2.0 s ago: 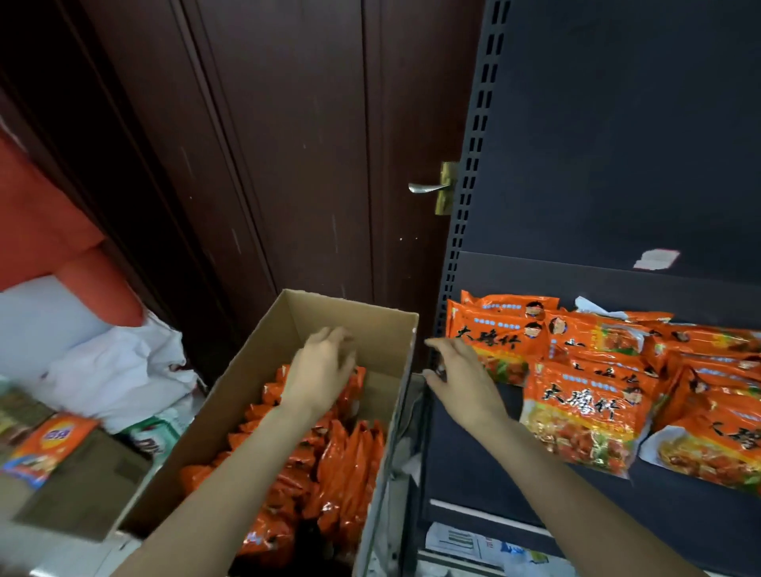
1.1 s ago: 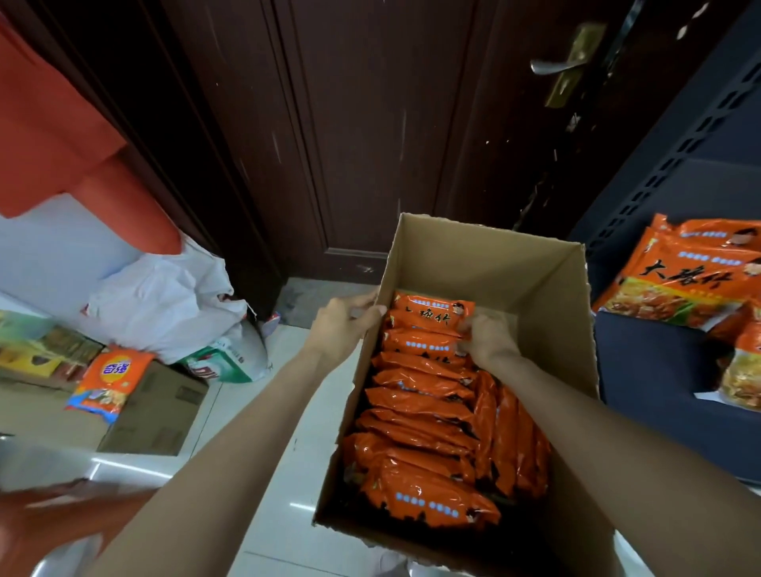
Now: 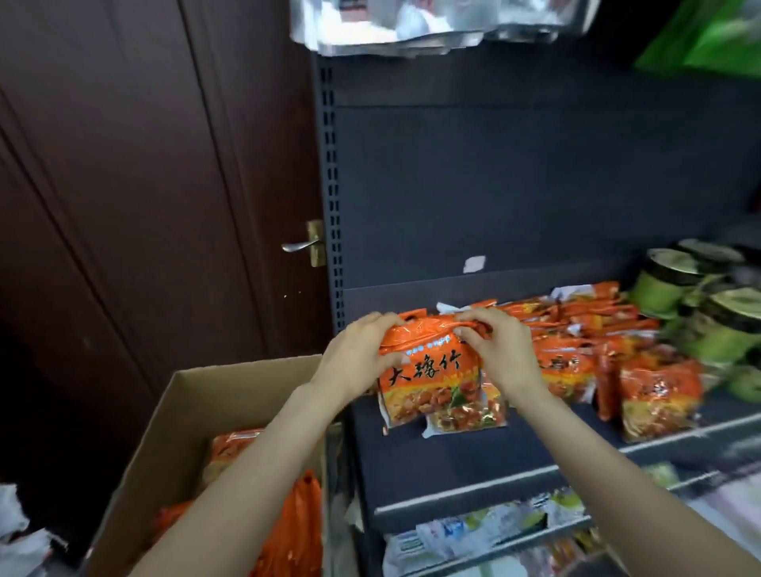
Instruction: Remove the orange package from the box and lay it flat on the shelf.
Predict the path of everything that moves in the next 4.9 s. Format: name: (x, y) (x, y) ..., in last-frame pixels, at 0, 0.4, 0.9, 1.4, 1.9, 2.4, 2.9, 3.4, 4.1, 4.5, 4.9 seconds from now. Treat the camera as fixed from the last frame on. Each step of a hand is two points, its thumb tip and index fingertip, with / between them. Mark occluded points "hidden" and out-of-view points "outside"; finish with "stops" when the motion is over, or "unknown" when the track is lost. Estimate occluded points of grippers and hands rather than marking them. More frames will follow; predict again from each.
bunch of orange noodle packets: (428, 371) (561, 383) (551, 382) (554, 389) (567, 399) stops
bunch of orange noodle packets: (274, 540) (274, 540) (274, 540) (274, 540) (274, 540) (274, 540) (274, 540) (285, 548) (251, 427) (397, 381) (520, 397)
left hand: (412, 355)/(406, 319) (547, 376)/(533, 356) (550, 389)/(519, 360) (552, 392)/(525, 366) (537, 370)/(525, 344) (329, 425)/(328, 406) (283, 495)/(279, 468) (278, 496)/(287, 481) (245, 386)/(244, 377) (407, 346)/(413, 325) (505, 388)/(524, 336)
right hand: (454, 329)/(452, 319) (595, 391)/(592, 338) (583, 368)/(572, 339) (583, 371)/(560, 339) (564, 373)/(553, 346) (370, 419)/(355, 404) (309, 468)/(315, 416) (307, 467)/(315, 415) (268, 414)/(274, 364) (387, 378)/(401, 324) (530, 382)/(534, 353)

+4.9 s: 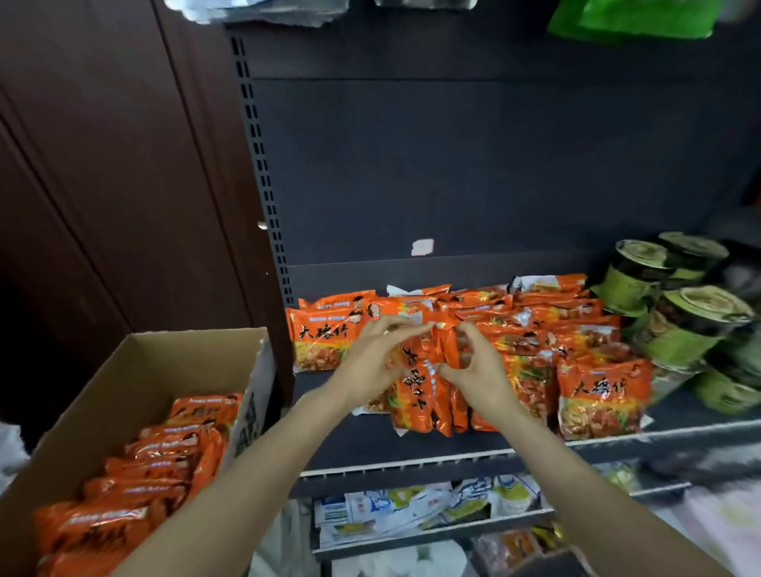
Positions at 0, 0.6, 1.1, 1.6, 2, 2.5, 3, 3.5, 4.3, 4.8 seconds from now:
bunch of orange noodle packets: (426, 381) (429, 385) (405, 410) stops
bunch of orange noodle packets: (192, 488) (192, 488) (192, 488) (192, 488) (192, 488) (198, 490) (130, 393) (194, 341) (299, 343) (315, 355)
left hand: (408, 370)/(430, 319) (412, 374)/(414, 332) (397, 384)/(398, 348) (237, 380)/(242, 368) (202, 430)/(205, 410) (210, 443)/(220, 436) (154, 353)/(154, 353) (212, 306)/(215, 296) (286, 333)/(292, 300) (306, 340)/(306, 314)
right hand: (432, 365)/(439, 336) (451, 375)/(453, 311) (428, 383)/(423, 349) (284, 387)/(283, 362) (219, 419)/(244, 372) (224, 420)/(239, 370) (137, 395)/(177, 341) (211, 337)/(225, 298) (318, 337)/(312, 302) (326, 337)/(323, 315)

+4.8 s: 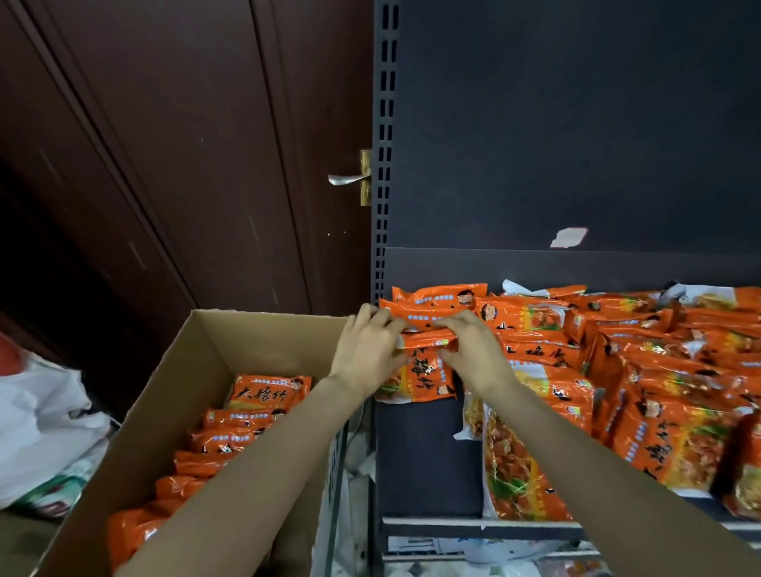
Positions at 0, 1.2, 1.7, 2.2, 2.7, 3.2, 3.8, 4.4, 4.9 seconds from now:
orange noodle packet: (269, 394) (269, 394) (269, 394) (269, 394) (258, 390) (236, 378) (359, 348) (435, 387) (426, 392)
orange noodle packet: (244, 420) (244, 420) (244, 420) (254, 416) (250, 419) (224, 412) (272, 389) (356, 383) (354, 378)
left hand: (413, 350)/(411, 314) (217, 399)/(219, 380) (235, 410)/(246, 391) (240, 411)/(246, 408) (229, 410)/(236, 408) (198, 392)/(211, 388) (239, 330)/(247, 320) (315, 341)/(321, 333) (311, 354)/(311, 350)
right hand: (437, 348)/(431, 316) (265, 381)/(262, 357) (271, 400)/(287, 384) (273, 410)/(285, 404) (285, 400)/(278, 405) (260, 379)/(256, 380) (376, 321)/(371, 331) (460, 344)/(448, 345) (442, 361)/(428, 331)

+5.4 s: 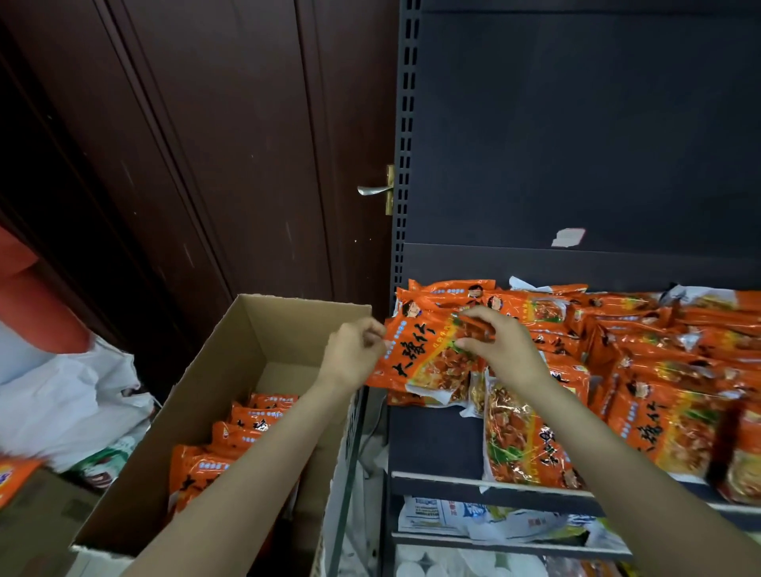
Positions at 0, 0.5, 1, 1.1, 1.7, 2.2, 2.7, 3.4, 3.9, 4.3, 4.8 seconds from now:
orange noodle packet: (428, 353) (435, 392) (417, 403) (417, 403) (417, 403) (417, 403) (417, 403) (417, 403) (417, 403) (417, 403) hidden
bunch of orange noodle packets: (204, 470) (204, 470) (204, 470) (204, 470) (211, 473) (227, 470) (224, 474) (215, 390) (322, 344) (442, 385) (443, 423)
left hand: (388, 341)/(390, 336) (404, 353)/(403, 335) (196, 385)/(199, 362) (176, 393)/(174, 365) (170, 408)/(176, 396) (156, 423)/(166, 401) (157, 423)/(166, 399) (187, 388)/(190, 349) (313, 344)/(314, 300) (429, 396)/(414, 360) (424, 400)/(423, 356)
right hand: (454, 340)/(454, 313) (452, 367)/(445, 333) (293, 389)/(294, 367) (269, 401)/(276, 380) (239, 463)/(243, 457) (242, 456)/(274, 424) (237, 471)/(259, 450) (235, 370)/(237, 355) (335, 328)/(354, 272) (468, 383)/(484, 333) (452, 409)/(446, 354)

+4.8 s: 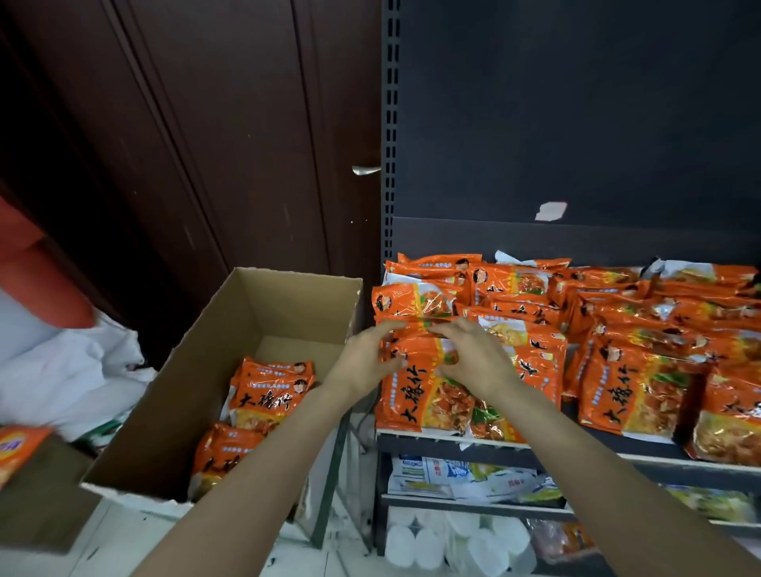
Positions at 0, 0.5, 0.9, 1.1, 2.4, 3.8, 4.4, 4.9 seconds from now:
bunch of orange noodle packets: (268, 399) (268, 399) (268, 399) (257, 403) (268, 389) (549, 399) (547, 385) (584, 382)
left hand: (405, 360)/(406, 320) (308, 362)/(313, 339) (166, 374)/(166, 343) (164, 373)/(170, 346) (155, 363)/(164, 345) (560, 373)/(520, 330) (549, 372)/(525, 331) (564, 385)/(534, 341)
right hand: (432, 369)/(428, 319) (354, 350)/(350, 326) (238, 390)/(248, 367) (232, 396)/(249, 369) (236, 381)/(247, 359) (622, 411)/(651, 324) (616, 370)/(625, 326) (638, 362)/(651, 319)

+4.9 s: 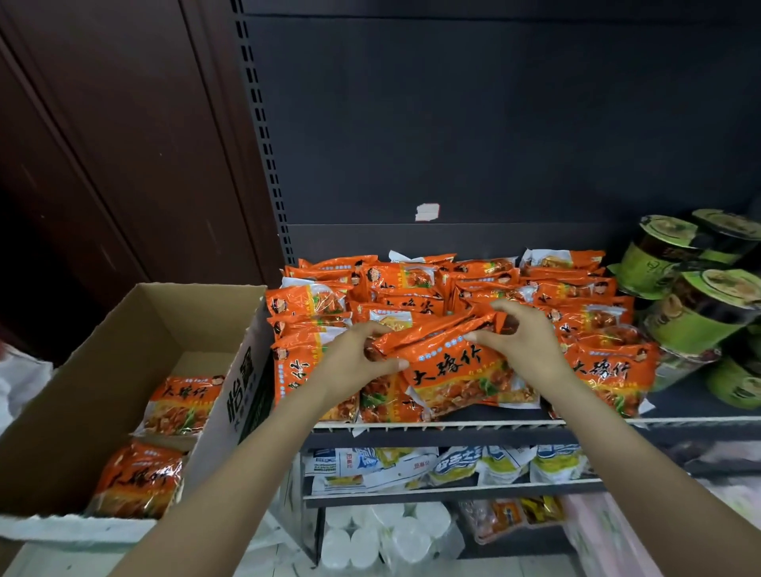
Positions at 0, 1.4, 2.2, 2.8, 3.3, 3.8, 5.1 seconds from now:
bunch of orange noodle packets: (449, 360) (498, 373) (483, 386) stops
orange noodle packet: (137, 479) (137, 479) (137, 479) (137, 479) (137, 479) (141, 483) (316, 346)
left hand: (409, 360)/(393, 326) (487, 346)/(458, 297) (420, 339)/(420, 317) (85, 425)/(88, 414) (130, 444)/(147, 425) (124, 469)/(147, 454) (304, 337)/(304, 321)
right hand: (465, 334)/(482, 298) (512, 352)/(497, 318) (447, 341)/(441, 319) (141, 405)/(144, 389) (138, 433)/(164, 425) (165, 462)/(181, 446) (346, 344)/(370, 306)

